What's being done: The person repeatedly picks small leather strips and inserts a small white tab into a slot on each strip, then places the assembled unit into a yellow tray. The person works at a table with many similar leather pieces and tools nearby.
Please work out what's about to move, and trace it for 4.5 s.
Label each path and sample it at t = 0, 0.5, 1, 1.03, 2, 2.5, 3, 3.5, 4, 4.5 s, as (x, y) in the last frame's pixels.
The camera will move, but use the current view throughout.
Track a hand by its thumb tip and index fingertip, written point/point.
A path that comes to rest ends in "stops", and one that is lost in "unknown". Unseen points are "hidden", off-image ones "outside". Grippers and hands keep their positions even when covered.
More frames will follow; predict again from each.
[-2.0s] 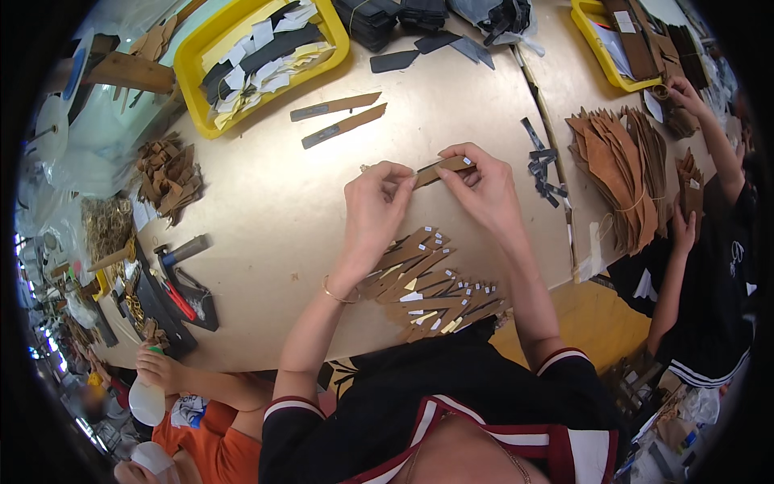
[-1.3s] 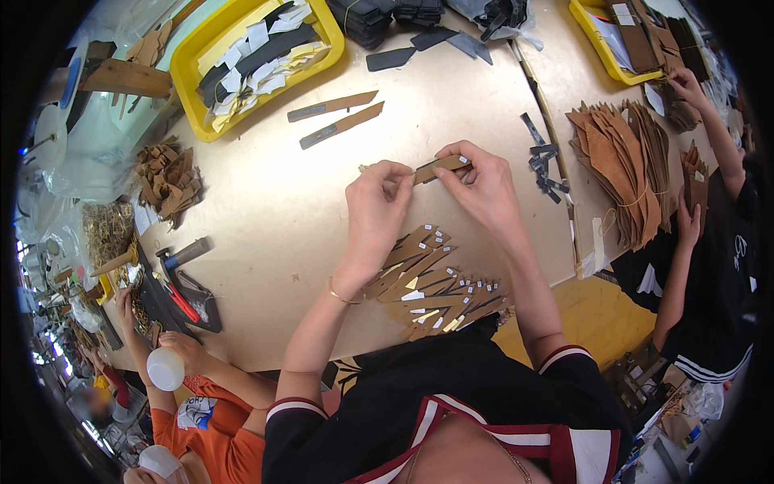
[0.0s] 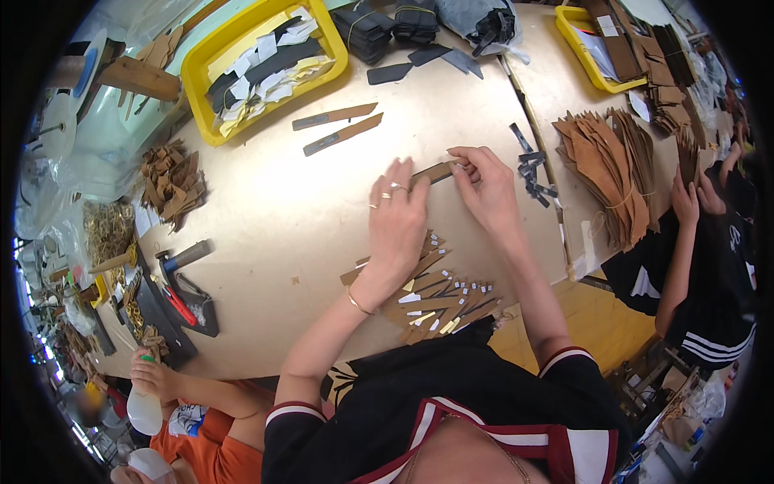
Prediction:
left hand: (421, 194)/(420, 177) (438, 212)/(434, 183) stops
right hand: (458, 167)/(454, 151) (456, 176)/(453, 158) (462, 173)/(465, 154) (462, 173)/(464, 154) (464, 173)/(463, 159) (464, 174)/(461, 162) (458, 198)/(447, 174) (433, 205)/(420, 181) (447, 187)/(433, 167) (443, 192)/(428, 178)

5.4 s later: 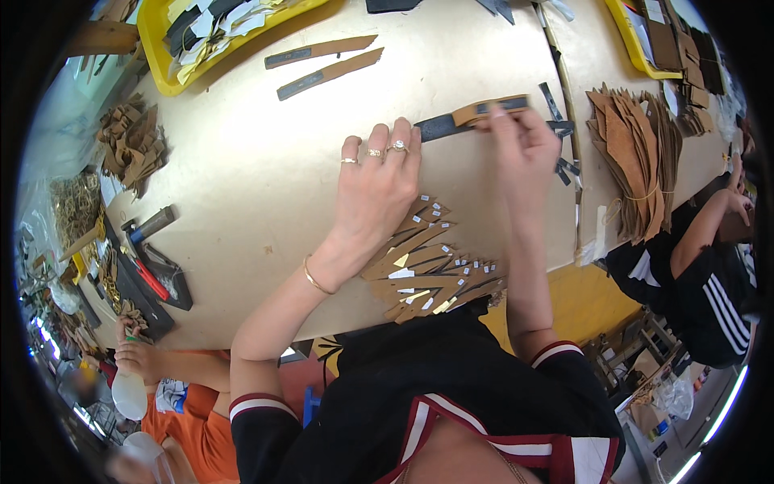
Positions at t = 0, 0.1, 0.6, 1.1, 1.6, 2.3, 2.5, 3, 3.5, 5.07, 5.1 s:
brown leather strip: (490, 109) (541, 103) (429, 203) (448, 166) (437, 134) (433, 140) (431, 138) (428, 134) stops
left hand: (406, 154)/(408, 131) (404, 154)/(408, 133) (434, 185)/(451, 177) (427, 174)/(427, 168) (404, 142)/(401, 134) (407, 145)/(402, 143) (406, 144)/(401, 142) (399, 143)/(396, 141) (401, 143)/(397, 141) (400, 156)/(414, 135) (400, 156)/(413, 135)
right hand: (497, 110)/(490, 115) (560, 109)/(550, 110) (424, 236)/(428, 204) (456, 163)/(459, 153) (439, 133)/(439, 125) (439, 132)/(432, 109) (441, 131)/(435, 99) (437, 121)/(439, 90) (437, 120)/(444, 87) (475, 120)/(465, 102) (475, 121)/(462, 103)

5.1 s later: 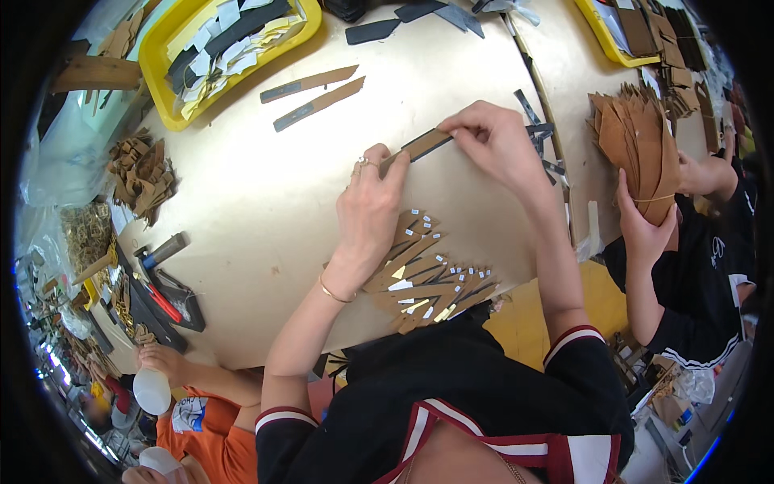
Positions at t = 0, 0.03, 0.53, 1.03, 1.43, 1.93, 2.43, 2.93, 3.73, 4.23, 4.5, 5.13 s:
brown leather strip: (415, 149) (415, 148) (413, 147) (411, 147) (428, 138) (433, 133) (431, 132) (431, 131) (434, 128) (430, 132) (415, 146) (419, 130)
left hand: (391, 175)/(402, 155) (391, 175)/(401, 154) (386, 174)/(388, 155) (397, 158)/(393, 159) (398, 177)/(404, 157) (351, 117)/(347, 103) (276, 39)/(268, 39) (331, 113)/(344, 99) (380, 159)/(401, 150) (381, 157)/(401, 149) (380, 156)/(388, 145) (393, 159)/(398, 150)
right hand: (458, 134)/(447, 118) (458, 136)/(444, 119) (423, 187)/(414, 148) (402, 171)/(402, 145) (423, 137)/(422, 129) (431, 132)/(428, 122) (426, 134)/(424, 126) (428, 131)/(424, 125) (428, 125)/(424, 123) (423, 138)/(421, 129) (423, 168)/(408, 143) (418, 141)/(422, 132)

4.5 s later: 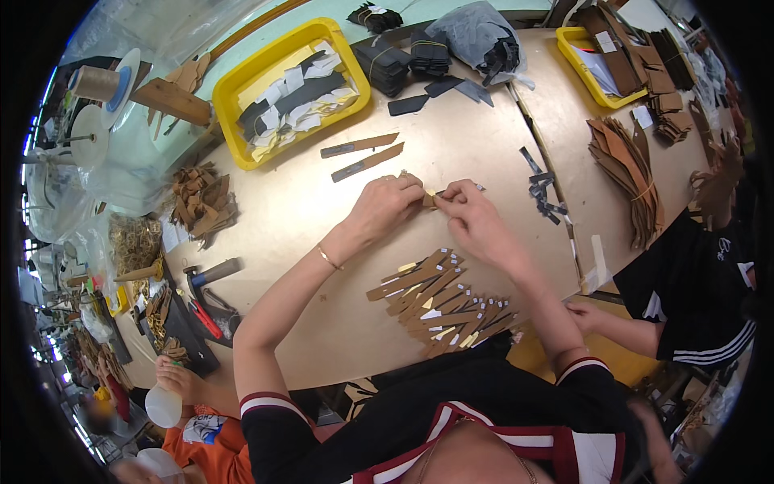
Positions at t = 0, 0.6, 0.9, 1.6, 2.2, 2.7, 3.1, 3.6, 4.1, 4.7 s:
brown leather strip: (443, 198) (446, 185) (455, 178) (456, 177) (451, 187) (444, 196) (442, 197) (431, 281) stops
pale yellow paper tab: (431, 194) (436, 203) (441, 201) (439, 200) (443, 202) (442, 199) (434, 202) (421, 286) stops
brown leather strip: (368, 162) (368, 162) (368, 162) (368, 162) (368, 162) (368, 162) (368, 162) (366, 162) (373, 179) (380, 212)
left hand: (415, 208)/(421, 198) (425, 210)/(430, 202) (427, 211)/(437, 201) (417, 212)/(431, 201) (423, 209)/(434, 197) (356, 233)/(364, 219) (322, 241)/(326, 226) (371, 178)/(367, 164) (374, 186)/(372, 180) (379, 217)/(377, 211)
right hand: (450, 217)/(437, 197) (445, 195)/(448, 188) (455, 180)/(454, 188) (456, 179)/(456, 186) (453, 195)/(452, 191) (447, 207)/(438, 185) (454, 206)/(453, 191) (425, 147)/(425, 124) (444, 117)/(450, 95) (441, 91)/(446, 86)

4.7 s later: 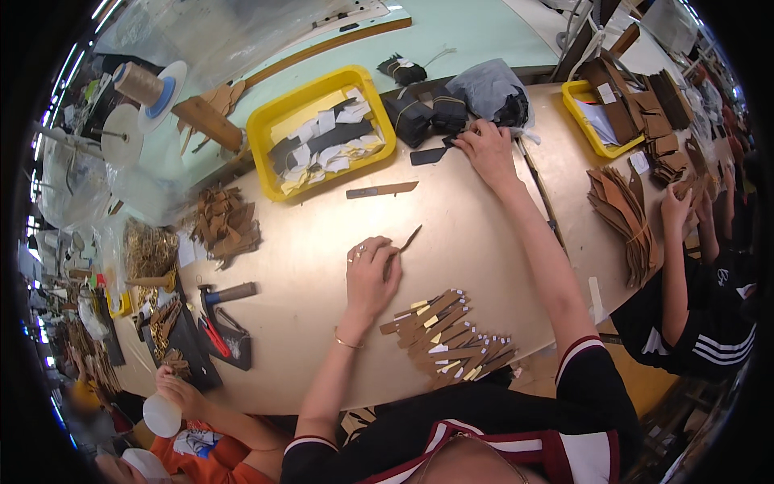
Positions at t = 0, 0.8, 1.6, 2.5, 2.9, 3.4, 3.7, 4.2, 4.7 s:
brown leather strip: (397, 252) (396, 248) (388, 246) (408, 267) (430, 292) (449, 259) (446, 245) stops
dark angled leather piece: hidden hidden (470, 129) (458, 237) stops
left hand: (394, 257)/(393, 252) (395, 254)/(392, 249) (389, 232)/(380, 240) (415, 271)/(422, 257) (439, 298)/(446, 284) (439, 263)/(443, 253) (429, 254)/(427, 252) stops
right hand: (456, 143)/(461, 139) (459, 133)/(462, 132) (474, 130)/(478, 129) (481, 255)/(481, 230) (472, 250)/(470, 226) (467, 260)/(461, 251) (460, 243)/(460, 234) stops

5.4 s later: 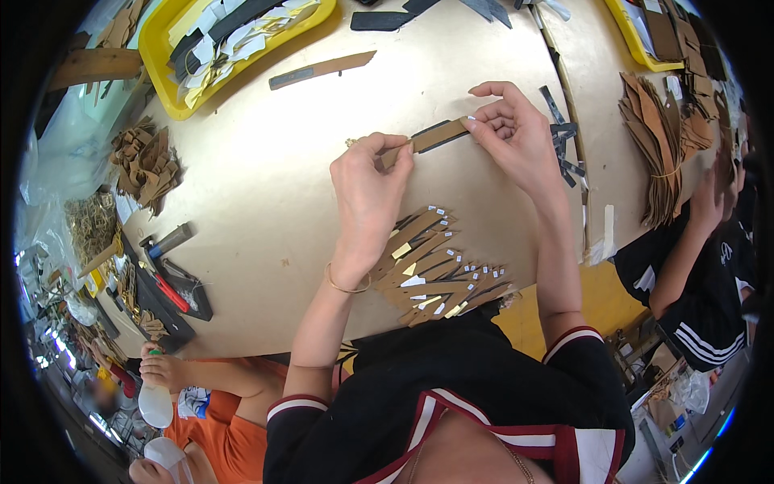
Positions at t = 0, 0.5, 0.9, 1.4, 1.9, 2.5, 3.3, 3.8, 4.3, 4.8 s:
brown leather strip: (428, 138) (428, 139) (426, 138) (425, 134) (448, 129) (446, 127) (445, 124) (444, 125) (437, 124) (427, 137)
white paper tab: hidden hidden hidden hidden hidden hidden (381, 96) (420, 144) (425, 139) (417, 133)
left hand: (405, 148)/(401, 144) (408, 145)/(402, 142) (405, 147)/(396, 140) (409, 154)/(403, 127) (378, 131)/(382, 110) (296, 13)/(291, 15) (345, 111)/(363, 93) (385, 150)/(409, 135) (393, 143)/(412, 131) (350, 127)/(380, 92)
right hand: (470, 123)/(474, 96) (472, 126)/(472, 101) (433, 183)/(423, 147) (425, 140)/(432, 121) (439, 130)/(444, 119) (436, 130)/(440, 118) (435, 128)/(439, 117) (436, 126)/(439, 118) (434, 133)/(441, 123) (410, 174)/(421, 142)

